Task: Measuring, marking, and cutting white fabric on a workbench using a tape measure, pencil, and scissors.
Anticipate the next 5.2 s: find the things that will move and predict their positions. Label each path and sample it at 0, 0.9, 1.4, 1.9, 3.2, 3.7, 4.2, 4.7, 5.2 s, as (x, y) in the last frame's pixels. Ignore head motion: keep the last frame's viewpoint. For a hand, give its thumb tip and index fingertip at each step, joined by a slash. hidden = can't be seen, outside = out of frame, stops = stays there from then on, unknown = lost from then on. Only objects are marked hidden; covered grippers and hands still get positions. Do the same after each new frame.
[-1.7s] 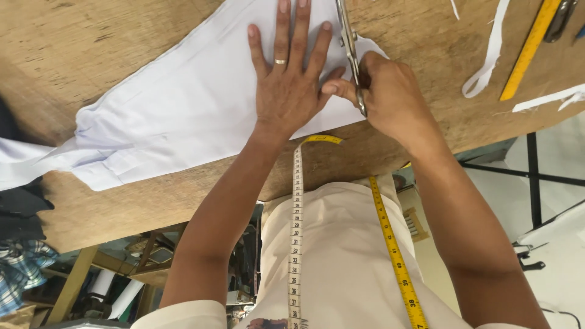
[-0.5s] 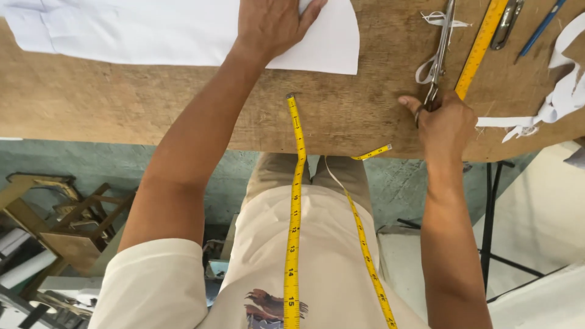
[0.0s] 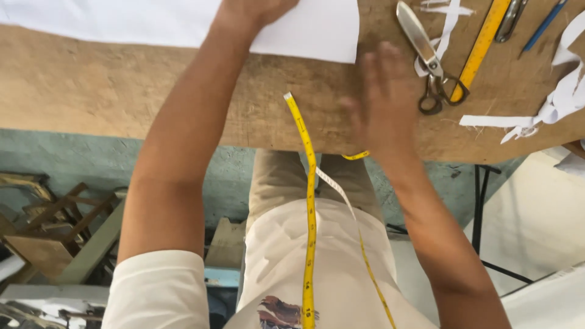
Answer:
large metal tailor's scissors: (431, 66) (431, 66) (423, 69) (430, 63) (431, 38) (429, 75) stops
white fabric sleeve piece: (183, 20) (183, 20) (183, 20) (183, 20) outside outside outside (191, 20) (205, 53)
right hand: (342, 99)/(368, 57) (333, 101)/(362, 70) (417, 111)/(437, 84) (430, 105)/(440, 92) (404, 69)/(410, 54) outside outside (332, 65)/(330, 65) (319, 111)/(322, 84)

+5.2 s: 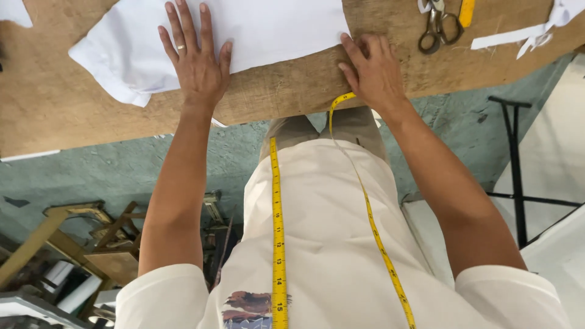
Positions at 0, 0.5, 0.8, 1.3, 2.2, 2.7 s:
large metal tailor's scissors: (437, 11) (433, 25) outside (439, 34) (376, 81) (370, 73)
white fabric sleeve piece: (233, 35) (221, 50) stops
left hand: (230, 39)/(203, 4) (319, 55)/(305, 16) (344, 59)/(342, 24) (353, 41)/(341, 40) (349, 35)/(341, 41) (346, 47)/(344, 35)
right hand: (342, 63)/(342, 34) (433, 30)/(441, 15) (438, 33)/(451, 20) (421, 62)/(442, 62) (379, 112)/(387, 113) (358, 108)/(381, 103)

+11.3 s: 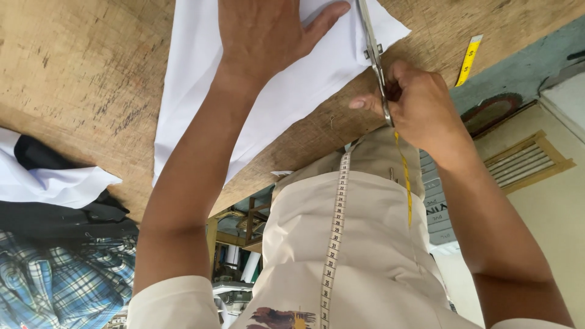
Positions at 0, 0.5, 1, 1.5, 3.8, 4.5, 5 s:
large metal tailor's scissors: (375, 55) (368, 45) (361, 30) (356, 23) outside outside outside
right hand: (350, 102)/(399, 100) (344, 96)/(389, 89) (335, 83)/(380, 82) (331, 78)/(370, 85) (480, 9)/(507, 17) outside outside

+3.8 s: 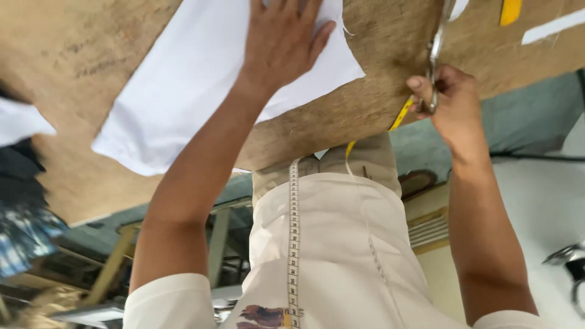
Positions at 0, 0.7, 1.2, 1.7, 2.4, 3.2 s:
large metal tailor's scissors: (436, 48) outside (574, 52) (545, 199) (545, 199) hidden
white fabric sleeve piece: (215, 78) (215, 78) (215, 78) (230, 124) (238, 78) (234, 68)
right hand: (409, 79)/(424, 90) (512, 8)/outside outside (363, 103)/(353, 37) (345, 103)/(348, 91) (337, 81)/(354, 75)

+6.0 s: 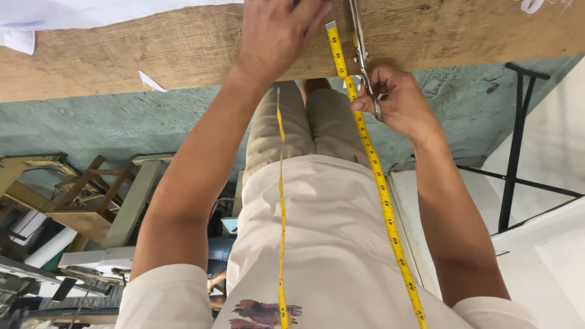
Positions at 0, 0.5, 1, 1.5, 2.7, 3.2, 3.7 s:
large metal tailor's scissors: (360, 55) (356, 55) (357, 57) (356, 61) (356, 53) (355, 49) (353, 37)
right hand: (349, 104)/(370, 97) (335, 103)/(366, 98) (338, 108)/(364, 100) (337, 108)/(365, 110) (335, 103)/(365, 100) (332, 100)/(366, 99) (330, 94)/(369, 95)

